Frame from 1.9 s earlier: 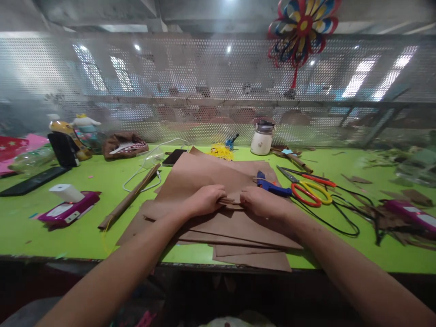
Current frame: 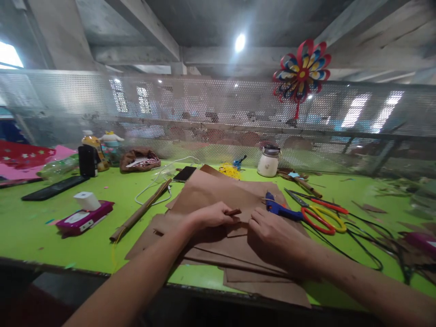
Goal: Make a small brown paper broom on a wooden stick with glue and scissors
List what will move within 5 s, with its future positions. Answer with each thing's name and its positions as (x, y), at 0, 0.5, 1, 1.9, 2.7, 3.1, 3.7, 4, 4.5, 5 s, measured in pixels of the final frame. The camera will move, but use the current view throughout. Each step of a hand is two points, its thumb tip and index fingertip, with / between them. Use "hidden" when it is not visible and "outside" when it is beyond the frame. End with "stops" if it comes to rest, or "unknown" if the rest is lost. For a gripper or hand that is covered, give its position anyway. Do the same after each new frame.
pleated brown paper bundle: (233, 213) (233, 211) (236, 215) (239, 214) (234, 213) (233, 211) (236, 212) (235, 209) (240, 218) (239, 217)
small folded brown paper strip: (243, 224) (243, 224) (241, 223) (245, 225) (244, 227) (248, 229) (253, 224) (252, 212) (243, 229) (242, 226)
left hand: (241, 224)/(231, 228) (242, 223)/(237, 228) (245, 224)/(232, 227) (248, 230)/(236, 230) (239, 229)/(238, 228) (237, 227)/(237, 228) (244, 233)/(245, 233) (245, 221)/(245, 225) (243, 229)/(243, 230) (237, 224)/(234, 228)
right hand: (256, 234)/(255, 237) (249, 225)/(249, 228) (247, 224)/(248, 229) (252, 227)/(257, 232) (253, 229)/(254, 231) (254, 224)/(257, 231) (252, 230)/(246, 229) (252, 216)/(247, 219) (248, 231)/(248, 239) (249, 227)/(249, 231)

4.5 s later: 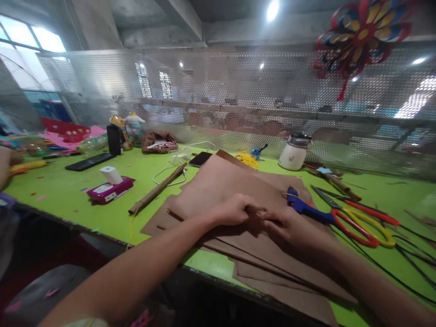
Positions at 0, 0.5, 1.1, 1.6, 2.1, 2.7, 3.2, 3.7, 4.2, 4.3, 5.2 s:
pleated brown paper bundle: (255, 209) (254, 207) (255, 213) (255, 213) (254, 210) (251, 204) (253, 204) (255, 210) (256, 209) (256, 210) (252, 199)
small folded brown paper strip: (258, 221) (256, 217) (257, 220) (259, 220) (260, 219) (255, 222) (259, 221) (263, 221) (265, 218) (265, 218) (272, 209)
left hand: (257, 221)/(257, 222) (251, 214)/(247, 218) (252, 215)/(249, 218) (248, 216)/(249, 219) (245, 219)/(249, 218) (261, 220)/(255, 227) (266, 224)/(260, 227) (263, 224)/(252, 230) (257, 220)/(251, 227) (256, 218)/(249, 226) (263, 214)/(256, 223)
right hand: (263, 224)/(261, 232) (264, 220)/(263, 224) (266, 220)/(265, 224) (272, 225)/(271, 227) (274, 225)/(273, 227) (270, 228)/(268, 229) (266, 220)/(259, 223) (269, 221)/(273, 228) (272, 219)/(278, 222) (272, 219)/(278, 222) (287, 204)/(282, 202)

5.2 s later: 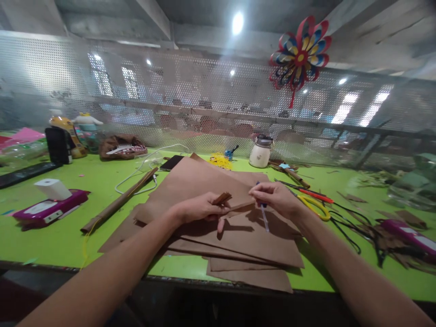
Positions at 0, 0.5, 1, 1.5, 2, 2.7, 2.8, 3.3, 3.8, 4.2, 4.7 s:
pleated brown paper bundle: (221, 199) (216, 188) (226, 206) (227, 210) (229, 210) (230, 216) (229, 214) (222, 203) (224, 205) (227, 206) (228, 206)
small folded brown paper strip: (240, 206) (240, 209) (228, 216) (229, 217) (232, 218) (232, 222) (231, 221) (230, 218) (232, 218) (233, 216) (237, 212)
left hand: (232, 211)/(227, 221) (231, 197)/(231, 205) (230, 218)/(224, 222) (230, 219)/(223, 220) (228, 219)/(224, 219) (221, 221)/(224, 223) (222, 221)/(224, 222) (233, 216)/(226, 225) (234, 217)/(229, 223) (238, 217)/(229, 225) (234, 215)/(223, 226)
right hand: (252, 199)/(249, 198) (241, 213)/(240, 217) (233, 219)/(232, 224) (235, 221)/(233, 226) unknown

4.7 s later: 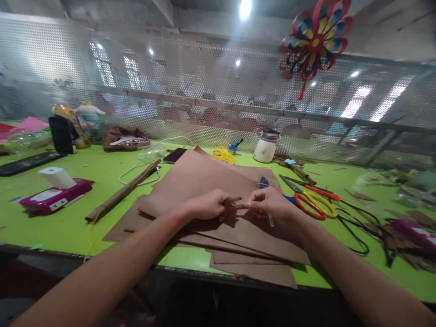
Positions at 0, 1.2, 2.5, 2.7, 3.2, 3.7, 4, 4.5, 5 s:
pleated brown paper bundle: (232, 200) (230, 198) (231, 205) (231, 207) (231, 206) (232, 207) (231, 208) (231, 211) (224, 190)
small folded brown paper strip: (241, 206) (244, 203) (235, 211) (235, 213) (235, 211) (236, 213) (235, 213) (235, 217) (235, 206)
left hand: (238, 209)/(226, 220) (241, 210)/(242, 221) (232, 212)/(226, 215) (230, 213)/(229, 216) (227, 211)/(229, 217) (226, 212)/(229, 217) (226, 212)/(226, 216) (225, 213)/(225, 216) (229, 202)/(228, 209)
right hand: (244, 205)/(251, 210) (246, 204)/(246, 208) (239, 214)/(238, 219) (241, 215)/(240, 219) (245, 216)/(246, 219) (242, 215)/(242, 219) (246, 216)/(246, 219) (247, 219)/(247, 221) (250, 213)/(249, 216)

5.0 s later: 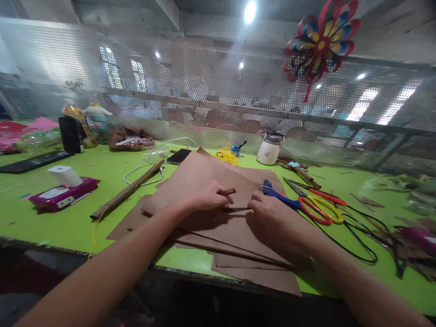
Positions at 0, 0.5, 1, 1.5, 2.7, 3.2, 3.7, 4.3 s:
pleated brown paper bundle: (227, 192) (228, 191) (227, 189) (228, 190) (230, 193) (233, 193) (229, 188) (217, 175)
small folded brown paper strip: (238, 208) (244, 199) (245, 199) (247, 198) (245, 200) (239, 212) (249, 203) (240, 181)
left hand: (232, 203)/(231, 210) (240, 208)/(239, 210) (241, 205)/(240, 208) (242, 205)/(241, 212) (244, 206)/(245, 214) (247, 208)/(249, 211) (242, 204)/(240, 209) (235, 189)/(238, 188)
right hand: (253, 215)/(252, 218) (254, 201)/(245, 193) (249, 199)/(244, 198) (251, 194)/(251, 207) (251, 196)/(249, 199) (249, 196)/(248, 201) (252, 207)/(243, 201) (252, 190)/(250, 196)

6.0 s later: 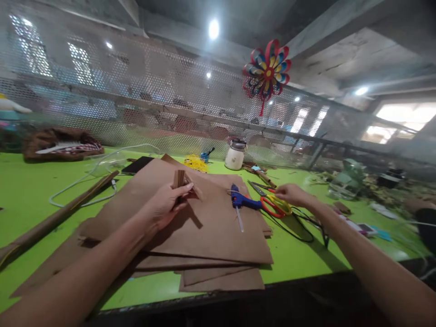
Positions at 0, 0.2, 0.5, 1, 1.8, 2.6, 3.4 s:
pleated brown paper bundle: (178, 180) (175, 180) (171, 183) (164, 179) (164, 174) stops
small folded brown paper strip: (194, 188) (190, 188) (190, 190) (182, 182) (188, 181) stops
red and yellow handled scissors: (270, 201) (266, 201) (269, 201) (252, 199) (225, 213) stops
left hand: (195, 188)/(192, 188) (192, 189)/(188, 188) (192, 189)/(188, 191) (185, 180)/(181, 182) stops
right hand: (275, 196)/(273, 197) (276, 208)/(267, 195) (272, 202)/(267, 195) (251, 206)/(242, 185) (231, 230)/(224, 210) (226, 232)/(223, 210) (227, 232)/(223, 209)

